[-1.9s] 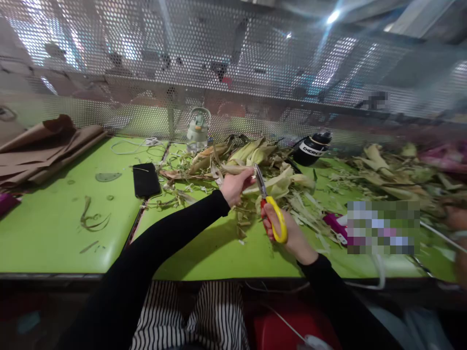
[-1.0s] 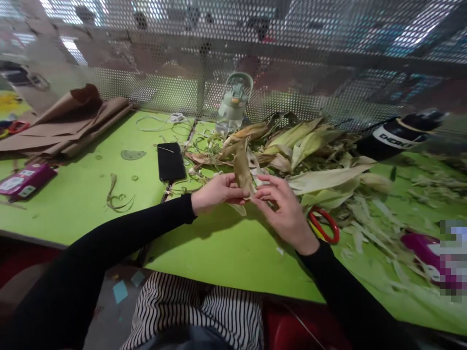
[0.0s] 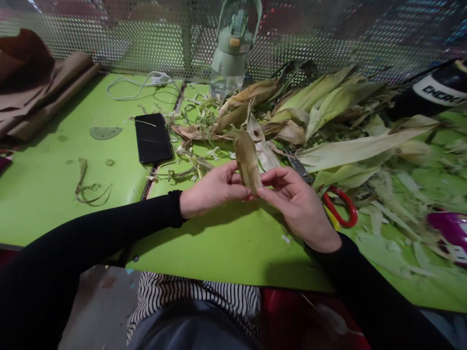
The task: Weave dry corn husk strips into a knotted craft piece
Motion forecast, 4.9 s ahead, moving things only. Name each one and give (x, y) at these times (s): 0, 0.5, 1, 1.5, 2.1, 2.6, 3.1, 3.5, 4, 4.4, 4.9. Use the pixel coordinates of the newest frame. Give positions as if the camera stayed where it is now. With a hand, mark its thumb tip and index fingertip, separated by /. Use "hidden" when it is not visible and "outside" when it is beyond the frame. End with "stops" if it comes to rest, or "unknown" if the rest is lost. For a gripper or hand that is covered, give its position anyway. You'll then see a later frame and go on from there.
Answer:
dry corn husk strip: (247, 163) (247, 170) (259, 168) (258, 176) (257, 165) (274, 166) (260, 178) (258, 166) (294, 185) (252, 181) (242, 187)
left hand: (261, 196)/(258, 175) (254, 200)/(256, 178) (261, 201)/(264, 174) (262, 195)/(258, 186) (257, 196)/(247, 192) (272, 202)/(255, 193) (265, 192)/(251, 192) (262, 193)/(252, 192) (279, 203)/(256, 191) (267, 189)/(257, 189) (257, 185)/(256, 190)
right hand: (257, 187)/(260, 180) (258, 198)/(251, 199) (262, 193)/(260, 195) (260, 191)/(269, 181) (261, 196)/(257, 195) (267, 195)/(263, 196) (261, 192)/(278, 186) (261, 200)/(257, 198) (267, 194)/(269, 192) (264, 190)/(264, 189) (260, 189)/(260, 187)

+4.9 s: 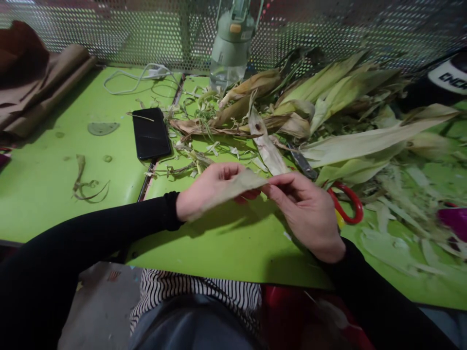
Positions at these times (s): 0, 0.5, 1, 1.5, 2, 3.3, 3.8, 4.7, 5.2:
dry corn husk strip: (243, 183) (264, 167) (263, 169) (255, 172) (270, 161) (252, 171) (258, 165) (260, 166) (266, 157)
left hand: (259, 180)/(258, 186) (260, 180)/(255, 187) (265, 187)/(252, 186) (256, 184)/(255, 187) (262, 176)/(257, 185) (252, 187)/(244, 184) (252, 187)/(245, 187) (249, 183)/(243, 185) (255, 188)/(248, 179)
right hand: (262, 185)/(262, 183) (263, 182)/(266, 184) (259, 181)/(264, 185) (260, 187)/(260, 183) (263, 185)/(266, 187) (255, 192)/(253, 188) (248, 197)/(249, 199) (246, 200)/(245, 202) (258, 190)/(257, 189)

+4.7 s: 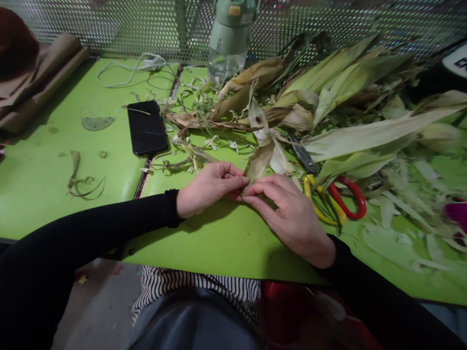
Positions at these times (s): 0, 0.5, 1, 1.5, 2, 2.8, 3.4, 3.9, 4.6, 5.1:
dry corn husk strip: (260, 160) (267, 151) (269, 149) (249, 187) (242, 181) (241, 170) (251, 176) (251, 175) (248, 179) (278, 186)
left hand: (249, 179)/(243, 180) (254, 184)/(247, 174) (255, 179)/(249, 166) (265, 186)/(250, 180) (256, 179)/(249, 182) (262, 182)/(254, 182) (264, 185)/(248, 184) (263, 180)/(252, 180) (260, 179)/(252, 186) (259, 168)/(256, 182)
right hand: (245, 195)/(244, 198) (258, 185)/(257, 184) (255, 184)/(264, 185) (257, 183)/(262, 179) (262, 181)/(259, 181) (257, 183)/(260, 185) (254, 186)/(258, 182) (259, 179)/(260, 184) (254, 183)/(257, 177) (260, 181)/(259, 180)

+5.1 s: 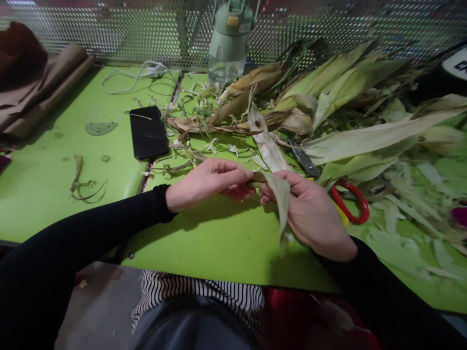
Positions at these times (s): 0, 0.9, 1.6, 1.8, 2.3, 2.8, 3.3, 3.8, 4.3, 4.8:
red and yellow scissors: (330, 189) (330, 189) (330, 189) (330, 189) (330, 189) (330, 189) (330, 189) (330, 189) (324, 191) (317, 198)
dry corn husk strip: (277, 190) (262, 202) (253, 195) (250, 196) (275, 188) (273, 170) (271, 166) (282, 163) (262, 165) (244, 131)
left hand: (257, 172)/(255, 185) (264, 187)/(255, 183) (264, 182)/(251, 185) (265, 183)/(249, 185) (258, 183)/(253, 180) (268, 185)/(260, 175) (270, 169)/(258, 172) (291, 171)/(266, 172) (258, 167)/(247, 176) (239, 140)/(232, 149)
right hand: (258, 185)/(258, 183) (257, 188)/(258, 186) (259, 190)/(256, 184) (260, 187)/(256, 185) (255, 185)/(255, 185) (265, 175)/(264, 183) (260, 186)/(264, 178) (281, 170)/(267, 177) (335, 208)/(342, 206) unknown

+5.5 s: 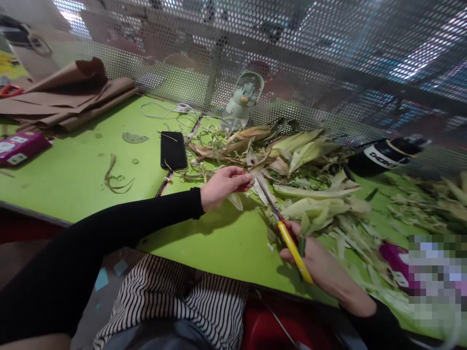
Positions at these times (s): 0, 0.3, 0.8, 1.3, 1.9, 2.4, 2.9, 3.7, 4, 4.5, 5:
red and yellow scissors: (281, 224) (281, 226) (278, 227) (286, 228) (313, 243) (313, 243) (313, 243) (282, 226) (318, 225) (279, 236) (273, 232)
dry corn husk strip: (257, 171) (262, 181) (259, 181) (255, 184) (252, 190) (256, 192) (251, 198) (248, 195) (245, 191) stops
left hand: (253, 176)/(246, 175) (259, 184)/(249, 178) (258, 188)/(248, 181) (256, 183)/(251, 180) (256, 187)/(250, 183) (258, 196)/(251, 185) (251, 201)/(249, 187) (247, 201)/(247, 189) (244, 195)/(243, 184) (249, 190)/(244, 182) (249, 194)/(246, 185)
right hand: (274, 246)/(275, 230) (275, 247)/(274, 238) (267, 244)/(273, 246) (291, 223)/(291, 210) (252, 194)/(253, 192) (258, 191)/(255, 195) (255, 200)/(250, 201) (296, 245)/(292, 233) (308, 235)/(305, 236) (263, 255)/(277, 228) (261, 255)/(274, 228)

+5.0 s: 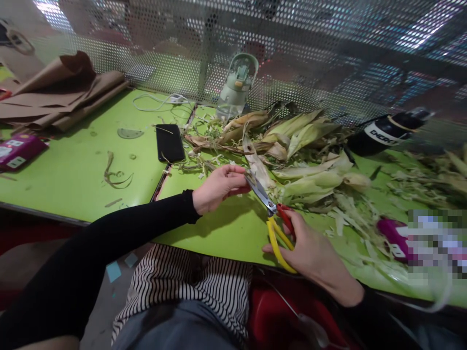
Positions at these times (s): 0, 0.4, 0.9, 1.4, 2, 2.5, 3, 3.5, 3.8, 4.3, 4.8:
red and yellow scissors: (274, 216) (275, 217) (295, 203) (307, 212) stops
dry corn husk strip: (247, 177) (249, 180) (253, 183) (239, 188) (238, 179) (242, 176) (254, 177) (254, 175) (256, 175) (255, 178) (279, 169)
knotted corn husk craft piece: (202, 163) (202, 163) (202, 163) (202, 163) (202, 163) (209, 163) (244, 174) (247, 179) (249, 179) (250, 179) (254, 178)
left hand: (248, 180)/(245, 171) (251, 184)/(247, 175) (251, 189)/(251, 181) (241, 188)/(237, 183) (206, 163)/(208, 162) (201, 170)/(201, 168) (250, 179)/(241, 169) (241, 182)/(249, 177) (248, 183)/(250, 179) (259, 184)/(244, 176) (255, 185)/(246, 174)
right hand: (263, 237)/(275, 212) (261, 236)/(272, 215) (300, 214)/(304, 216) (239, 192)/(235, 185) (243, 181)/(242, 181) (245, 179)/(244, 176) (257, 178)/(253, 176) (259, 179)/(255, 176) (260, 180)/(260, 176) (258, 182)/(258, 178) (275, 176)/(279, 170)

